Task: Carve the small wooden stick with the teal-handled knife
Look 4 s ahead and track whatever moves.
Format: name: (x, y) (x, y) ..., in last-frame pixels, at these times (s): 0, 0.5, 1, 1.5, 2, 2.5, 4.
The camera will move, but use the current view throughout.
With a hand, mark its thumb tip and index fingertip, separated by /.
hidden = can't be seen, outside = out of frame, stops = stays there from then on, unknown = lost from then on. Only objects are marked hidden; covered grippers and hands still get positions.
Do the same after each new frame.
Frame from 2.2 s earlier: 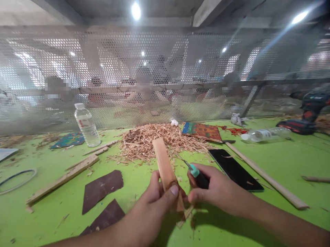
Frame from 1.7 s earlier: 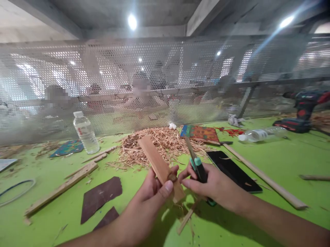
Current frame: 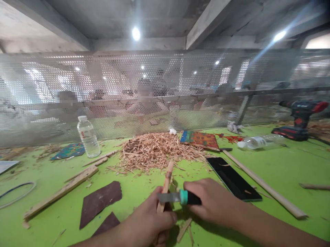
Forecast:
small wooden stick with orange marks: (164, 192) (165, 195) (168, 208) (164, 203) stops
knife with teal and black handle: (185, 198) (186, 187) (218, 148) (182, 187) (192, 169) (184, 190) (183, 186)
left hand: (184, 223)/(175, 206) (180, 218)/(175, 203) (178, 236)/(175, 217) (180, 223)/(176, 208) (178, 223)/(176, 207) (174, 222)/(176, 206) (174, 214)/(175, 203)
right hand: (191, 203)/(194, 202) (196, 189)/(194, 189) (212, 152)/(215, 159) (182, 193)/(186, 193) (187, 175)/(195, 181) (180, 201)/(192, 197) (177, 195)/(192, 193)

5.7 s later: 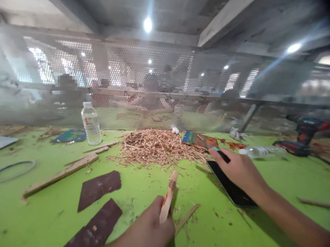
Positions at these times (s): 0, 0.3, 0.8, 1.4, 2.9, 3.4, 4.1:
small wooden stick with orange marks: (167, 204) (171, 204) (171, 194) (168, 195) (177, 216) (170, 200) (166, 196)
knife with teal and black handle: (216, 150) (200, 160) (195, 164) (186, 188) (203, 155) (191, 174) (185, 190)
left hand: (179, 224)/(174, 219) (185, 207)/(178, 214) (183, 197)/(178, 203) (181, 193)/(179, 201) (182, 227)/(178, 217) (187, 200)/(180, 202) (193, 201)/(181, 201)
right hand: (207, 148)/(217, 159) (195, 161)/(205, 172) (190, 168)/(198, 175) (181, 196)/(194, 198) (196, 161)/(205, 170) (186, 177)/(198, 184) (181, 201)/(193, 197)

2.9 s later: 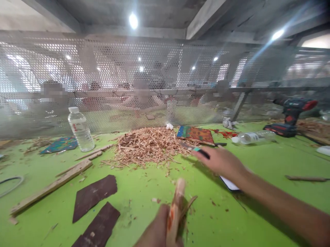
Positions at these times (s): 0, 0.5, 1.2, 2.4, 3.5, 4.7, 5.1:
small wooden stick with orange marks: (175, 214) (166, 199) (162, 196) (162, 198) (163, 202) (161, 198) (160, 194)
knife with teal and black handle: (197, 150) (187, 171) (181, 187) (180, 190) (185, 186) (183, 173) (176, 189)
left hand: (181, 224)/(176, 215) (182, 197)/(177, 200) (187, 198)/(177, 199) (187, 202)/(176, 205) (191, 204)/(182, 189) (180, 188)/(176, 185) (177, 183)/(175, 182)
right hand: (191, 156)/(201, 165) (181, 174)/(194, 180) (177, 199)/(190, 193) (177, 202)/(189, 196) (181, 194)/(193, 194) (181, 178)/(185, 179) (178, 201)/(174, 193)

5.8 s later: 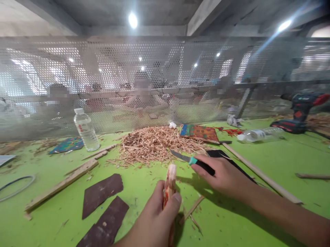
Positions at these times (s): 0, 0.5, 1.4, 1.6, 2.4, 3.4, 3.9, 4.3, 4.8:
small wooden stick with orange marks: (169, 194) (168, 201) (169, 200) (168, 200) (168, 200) (167, 198) (168, 197) (171, 201) (172, 202)
knife with teal and black handle: (193, 161) (189, 191) (191, 185) (188, 190) (189, 187) (189, 176) (187, 183) (205, 147) (192, 173)
left hand: (180, 189)/(178, 191) (190, 201)/(176, 196) (197, 203)/(180, 195) (196, 199)/(180, 194) (190, 201)/(181, 201) (188, 199)/(184, 200) (185, 205)/(183, 204) (190, 222)/(184, 209) (197, 217)/(188, 203)
right hand: (192, 166)/(191, 166) (188, 201)/(193, 197) (189, 194)/(198, 195) (186, 202)/(194, 198) (186, 194)/(196, 195) (185, 185)/(197, 188) (183, 195)/(194, 191) (199, 148)/(205, 158) (188, 181)/(196, 185)

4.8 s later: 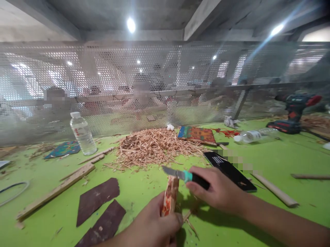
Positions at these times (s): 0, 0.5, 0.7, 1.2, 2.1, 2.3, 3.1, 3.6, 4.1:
knife with teal and black handle: (189, 176) (195, 159) (205, 153) (192, 176) (199, 160) (195, 159) (188, 199) (196, 160) (185, 169)
left hand: (193, 221)/(184, 207) (195, 228)/(187, 212) (195, 233)/(186, 216) (193, 222)/(189, 204) (196, 236)/(185, 216) (194, 228)/(191, 210) (192, 215)/(181, 205) (190, 208)/(183, 204) (187, 208)/(185, 196)
right hand: (184, 185)/(193, 188) (192, 163)/(201, 171) (200, 155)/(209, 163) (186, 189)/(196, 187) (195, 164)/(205, 169) (190, 165)/(201, 171) (185, 207)/(197, 202) (193, 165)/(197, 170) (189, 174)/(186, 174)

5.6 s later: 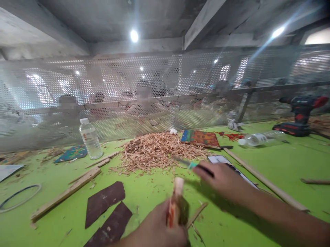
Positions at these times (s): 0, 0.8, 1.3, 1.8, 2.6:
small wooden stick with orange marks: (174, 209) (170, 202) (169, 202) (171, 204) (171, 199)
knife with teal and black handle: (194, 166) (188, 187) (197, 155) (191, 177) (190, 212)
left hand: (191, 235)/(183, 222) (192, 205)/(187, 203) (192, 222)/(181, 221) (193, 223)/(179, 216) (188, 204)/(176, 216)
right hand: (195, 172)/(203, 179) (188, 194)/(197, 200) (199, 159)/(203, 168) (189, 184)/(200, 189) (214, 168)/(238, 176)

